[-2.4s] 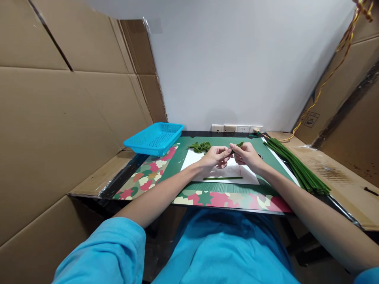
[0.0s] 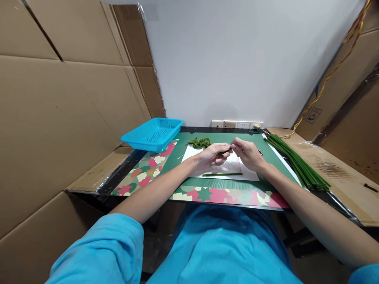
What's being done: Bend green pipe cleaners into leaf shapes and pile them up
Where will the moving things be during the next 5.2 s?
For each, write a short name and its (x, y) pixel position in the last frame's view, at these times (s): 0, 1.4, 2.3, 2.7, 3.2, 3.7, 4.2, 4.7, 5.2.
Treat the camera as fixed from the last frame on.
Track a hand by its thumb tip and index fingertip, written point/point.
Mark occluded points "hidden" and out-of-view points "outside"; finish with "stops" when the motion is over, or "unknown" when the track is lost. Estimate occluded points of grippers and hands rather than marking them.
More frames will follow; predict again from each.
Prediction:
green pipe cleaner: (229, 149) hidden (233, 142) (232, 143) (232, 142) (230, 146) (228, 144) stops
left hand: (232, 147)/(228, 152) (228, 153)/(232, 155) (236, 144)/(230, 150) (235, 147)/(231, 153) (231, 145)/(228, 150) (231, 149)/(227, 154) (229, 144)/(225, 147) (227, 139)/(223, 145) (227, 138)/(225, 146)
right hand: (231, 145)/(234, 152) (229, 147)/(238, 154) (235, 137)/(241, 147) (234, 138)/(239, 146) (235, 137)/(238, 146) (233, 144)/(237, 152) (230, 145)/(231, 148) (228, 152)/(229, 151) (228, 154)/(229, 154)

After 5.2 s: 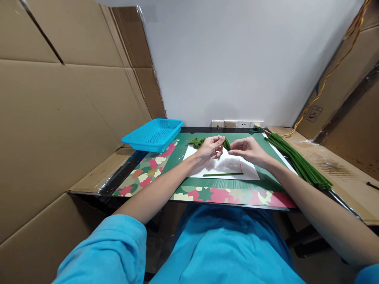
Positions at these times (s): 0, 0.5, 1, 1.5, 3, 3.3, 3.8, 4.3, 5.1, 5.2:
green pipe cleaner: (227, 144) (225, 144) (228, 142) (228, 142) (233, 137) (233, 138) stops
left hand: (228, 138)/(225, 146) (227, 135)/(222, 144) (232, 144)/(226, 144) (233, 144)/(227, 146) (235, 145)/(233, 149) (236, 145)/(232, 149) (232, 140)/(228, 147) (231, 139)/(232, 148) (234, 144)/(233, 153) (234, 146)/(232, 155)
right hand: (228, 155)/(229, 154) (227, 149)/(225, 149) (228, 146)/(230, 152) (228, 146)/(231, 151) (234, 139)/(233, 141) (236, 135)/(235, 144) (233, 140)/(232, 138) (232, 141)/(233, 142) (232, 140)/(238, 145) (232, 141)/(235, 145)

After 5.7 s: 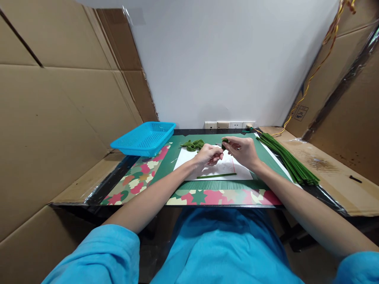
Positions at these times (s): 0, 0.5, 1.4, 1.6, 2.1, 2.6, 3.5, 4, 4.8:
green pipe cleaner: (225, 141) (226, 145) (224, 146) (224, 146) (225, 145) (225, 142) (222, 143) (207, 139) (198, 140)
left hand: (225, 151)/(222, 160) (228, 151)/(226, 161) (226, 147)/(224, 158) (226, 147)/(225, 158) (224, 145)/(227, 155) (226, 145)/(227, 149) (225, 147)/(221, 150) (204, 137)/(206, 138) (197, 138)/(198, 137)
right hand: (224, 143)/(222, 144) (224, 143)/(226, 151) (225, 142)/(223, 146) (224, 143)/(223, 145) (226, 141)/(226, 145) (226, 143)/(226, 144) (225, 144)/(223, 148) (234, 146)/(231, 148) (228, 152)/(227, 156)

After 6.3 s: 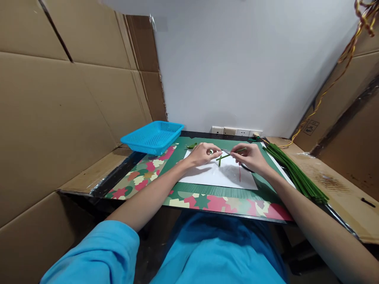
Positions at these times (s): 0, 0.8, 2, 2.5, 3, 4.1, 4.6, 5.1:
green pipe cleaner: (230, 155) (230, 145) (229, 148) (234, 148) (228, 152) (228, 153) (233, 149) (231, 150)
green pipe cleaner: (220, 162) (220, 162) (227, 167) (228, 164) stops
left hand: (222, 153)/(222, 154) (218, 153)/(216, 156) (220, 143)/(215, 148) (223, 150)/(223, 154) (227, 152)/(223, 155) (229, 148)/(228, 150) (233, 162)/(234, 146) (233, 155)/(232, 149)
right hand: (230, 153)/(232, 155) (239, 143)/(238, 145) (226, 168)/(223, 170) (232, 151)/(233, 149) (229, 155)/(229, 153) (231, 163)/(228, 160) (232, 157)/(231, 154) (229, 155)/(230, 159)

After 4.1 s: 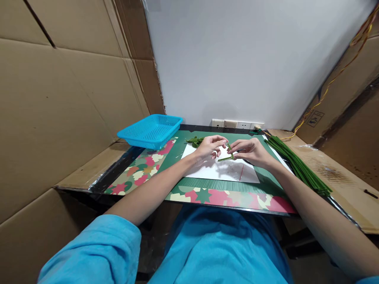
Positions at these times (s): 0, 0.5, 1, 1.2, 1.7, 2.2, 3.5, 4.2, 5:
left hand: (230, 141)/(228, 143) (234, 155)/(235, 139) (234, 149)/(232, 143) (234, 147)/(233, 142) (233, 146)/(228, 142) (232, 146)/(228, 144) (232, 143)/(229, 144) (234, 149)/(229, 147) (231, 146)/(229, 141)
right hand: (232, 157)/(229, 154) (233, 151)/(232, 148) (230, 149)/(231, 153) (230, 148)/(231, 150) (230, 147)/(230, 146) (231, 147)/(229, 147) (231, 145)/(229, 143) (230, 150)/(225, 147) (230, 148)/(227, 145)

